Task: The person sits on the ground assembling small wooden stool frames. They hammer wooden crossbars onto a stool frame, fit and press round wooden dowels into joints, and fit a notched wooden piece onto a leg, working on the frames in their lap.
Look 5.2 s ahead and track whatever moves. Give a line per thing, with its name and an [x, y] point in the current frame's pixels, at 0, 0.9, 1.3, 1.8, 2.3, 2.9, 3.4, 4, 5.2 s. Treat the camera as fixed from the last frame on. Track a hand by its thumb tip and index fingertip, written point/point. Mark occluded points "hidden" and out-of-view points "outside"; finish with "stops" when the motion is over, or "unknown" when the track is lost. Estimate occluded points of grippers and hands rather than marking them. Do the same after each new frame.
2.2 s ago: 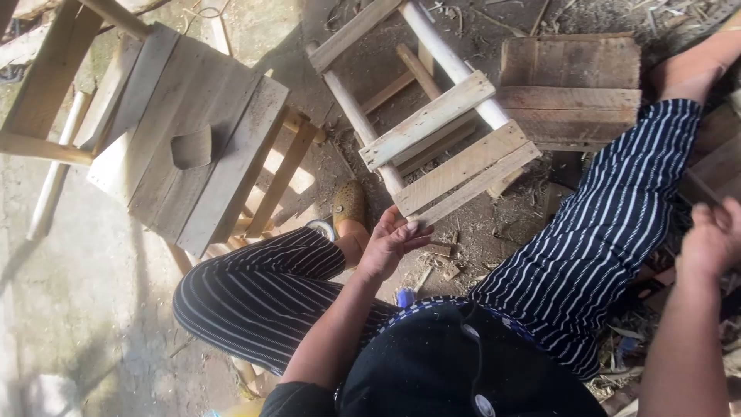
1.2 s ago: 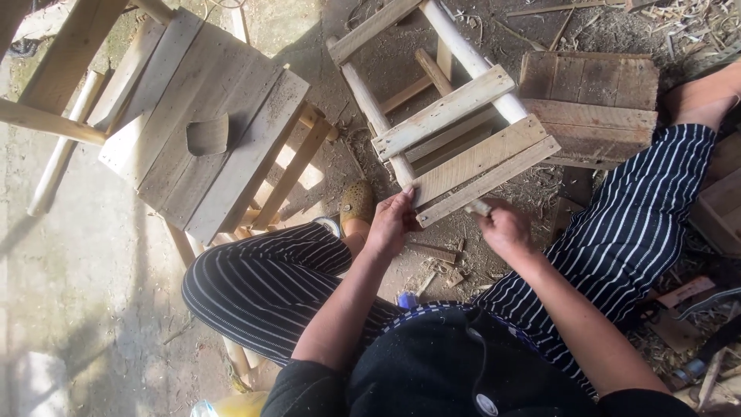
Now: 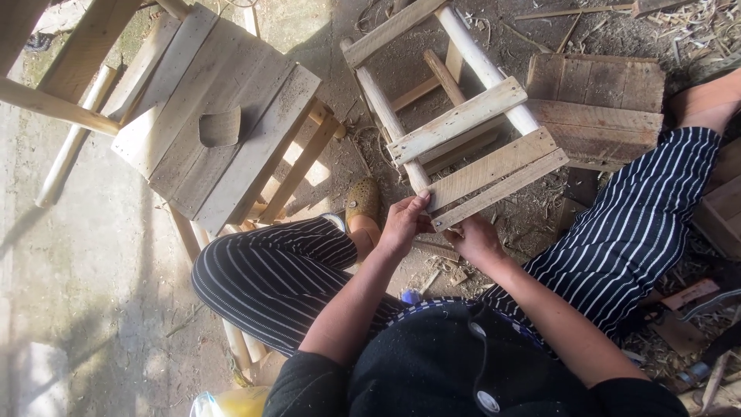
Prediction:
left hand: [428, 192]/[435, 204] [421, 195]/[429, 196] [424, 194]/[428, 199] [427, 190]/[429, 202] [429, 190]/[431, 203] [428, 191]/[426, 192] [429, 199]/[416, 183] [436, 232]/[433, 225] [440, 235]/[445, 195]
right hand: [447, 232]/[451, 231] [448, 220]/[440, 207] [459, 224]/[456, 209] [433, 230]/[444, 224] [431, 228]/[437, 225] [456, 221]/[457, 222] [460, 211]/[460, 215] stops

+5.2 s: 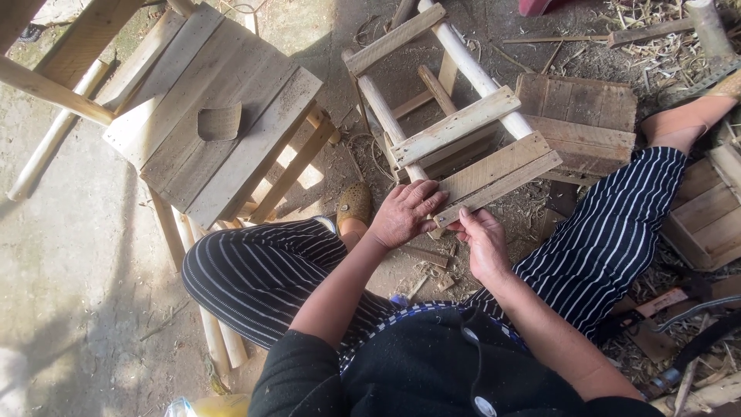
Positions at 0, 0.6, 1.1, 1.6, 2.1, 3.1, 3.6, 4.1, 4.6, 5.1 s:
small wooden chair with round posts: [453, 126] [453, 128] [453, 127] [455, 126] [452, 126] [457, 118] [459, 113] [458, 118] [456, 126] [463, 115]
claw hammer with wooden handle: [660, 303] [660, 303] [660, 303] [660, 303] [660, 303] [660, 303] [660, 303] [660, 303] [660, 303] [682, 305]
left hand: [442, 229]/[447, 190] [440, 226]/[449, 187] [438, 225]/[446, 186] [443, 227]/[445, 182] [437, 228]/[438, 203] [433, 202]/[433, 208] [435, 204]/[436, 209] [434, 210]/[437, 216] [432, 219]/[435, 225] [433, 213]/[437, 215]
right hand: [461, 208]/[461, 212] [459, 209]/[459, 215] [454, 209]/[458, 215] [447, 209]/[459, 211] [443, 211]/[455, 212] [445, 211]/[454, 207] [443, 205]/[454, 199] [446, 209]/[455, 205] [623, 205]/[632, 206] [638, 319]/[649, 328]

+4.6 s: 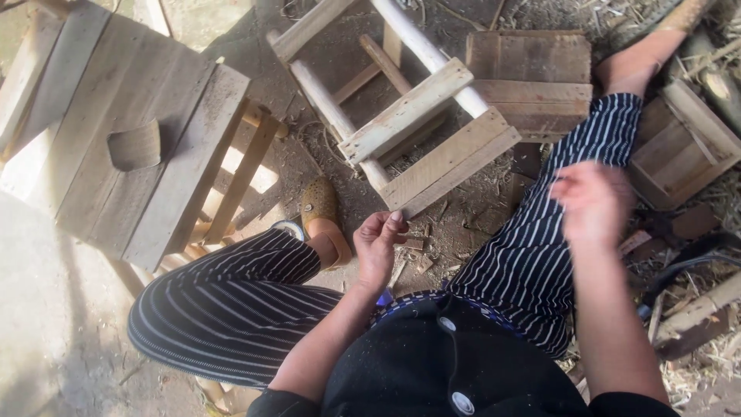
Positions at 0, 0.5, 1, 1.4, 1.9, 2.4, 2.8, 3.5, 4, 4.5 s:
claw hammer with wooden handle: [634, 242] [636, 237] [640, 240] [663, 270] [620, 167] [474, 229] [472, 230] [474, 231] [475, 243] [477, 238]
left hand: [398, 217]/[402, 221] [398, 211]/[403, 211] [404, 209]/[408, 213] [400, 212]/[405, 214] [403, 216]/[408, 216] [401, 217]/[408, 218] [409, 235]/[406, 211] [413, 225]/[407, 224] stops
right hand: [580, 169]/[589, 170] [599, 259]/[609, 264] [599, 257]/[620, 255] [662, 252]/[671, 249] [599, 219]/[599, 191] [499, 266]/[488, 231] [497, 265]/[487, 230] [498, 268]/[489, 233] [499, 275]/[491, 239] [503, 271]/[495, 236]

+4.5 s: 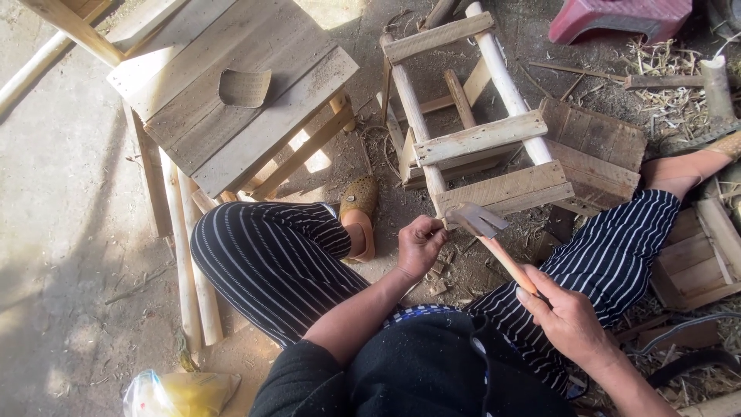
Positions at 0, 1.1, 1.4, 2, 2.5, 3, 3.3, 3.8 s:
small wooden chair with round posts: [477, 139] [477, 135] [471, 131] [468, 125] [475, 121] [478, 126] [474, 126] [471, 137]
claw hammer with wooden handle: [507, 262] [508, 252] [514, 242] [539, 226] [517, 218] [504, 234] [498, 238] [497, 235]
left hand: [447, 234]/[444, 233] [452, 233]/[446, 226] [440, 223]/[441, 219] [445, 207]/[441, 203] [444, 211]/[438, 192] [438, 209]/[435, 189] [437, 190]/[435, 193] [441, 192]/[429, 175]
right hand: [523, 298]/[524, 265] [525, 290]/[524, 260] [530, 282]/[525, 250] [533, 240]/[528, 225] [517, 230]/[512, 216] [505, 247]/[502, 228] [499, 251]/[497, 229] [497, 250]/[494, 230]

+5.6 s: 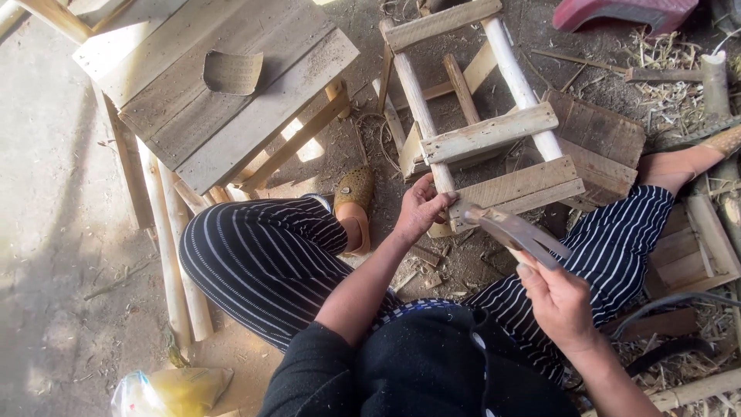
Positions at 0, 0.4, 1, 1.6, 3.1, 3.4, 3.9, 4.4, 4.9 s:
small wooden chair with round posts: [486, 134] [487, 134] [487, 132] [480, 121] [504, 56] [502, 24] outside outside [462, 23]
claw hammer with wooden handle: [524, 257] [514, 257] [548, 241] [658, 275] hidden hidden hidden hidden hidden
left hand: [454, 197]/[446, 175] [457, 195]/[445, 174] [453, 197]/[447, 176] [476, 217]/[444, 168] [463, 50]/[447, 10] outside outside outside outside
right hand: [525, 272]/[524, 246] [512, 265]/[516, 254] [545, 258]/[542, 258] [638, 287]/[650, 278] [635, 228]/[657, 218] [633, 224]/[653, 217] [631, 229]/[647, 227] [621, 230]/[637, 231] [629, 227]/[644, 231]

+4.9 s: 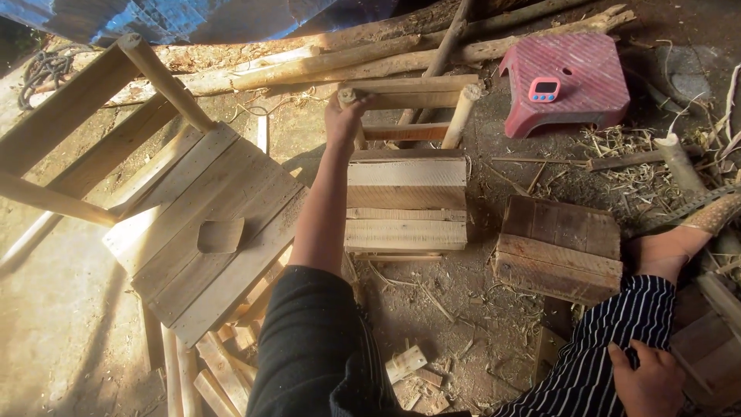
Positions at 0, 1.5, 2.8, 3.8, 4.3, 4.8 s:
short pale wooden slat: [404, 365] [404, 365] [404, 365] [404, 365] [404, 365] [426, 334]
left hand: [372, 98]/[364, 97] [390, 222]/[399, 223] [484, 269]/[491, 261] [430, 349]/[448, 319] [435, 354]/[453, 318] [443, 337]/[460, 298]
right hand: [613, 348]/[634, 351] [603, 349]/[621, 347] [552, 350]/[574, 333] [392, 340]/[396, 334] [438, 335]/[432, 325] [460, 343]/[461, 326]

